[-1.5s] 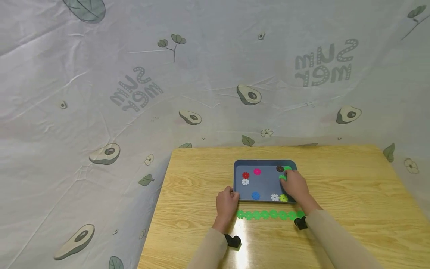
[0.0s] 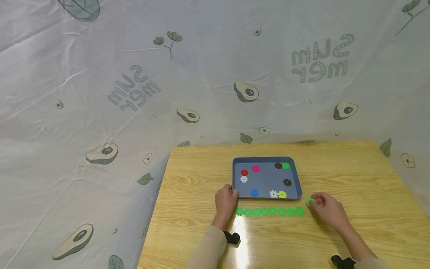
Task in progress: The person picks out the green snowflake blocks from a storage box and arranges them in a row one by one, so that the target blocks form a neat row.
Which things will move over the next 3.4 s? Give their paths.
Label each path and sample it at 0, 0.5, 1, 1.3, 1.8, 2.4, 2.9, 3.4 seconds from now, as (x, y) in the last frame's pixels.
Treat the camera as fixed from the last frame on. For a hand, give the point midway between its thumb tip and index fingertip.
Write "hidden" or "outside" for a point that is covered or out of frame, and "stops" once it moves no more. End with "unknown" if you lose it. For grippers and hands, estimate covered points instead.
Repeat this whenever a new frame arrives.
green snowflake block: (310, 201) (309, 209) stops
green snowflake block: (286, 166) (286, 166) (286, 166) (286, 166) (286, 166) hidden hidden (295, 175)
right hand: (314, 199) (312, 208) (309, 196) (296, 176) (288, 165) (289, 171) (290, 168) (301, 171)

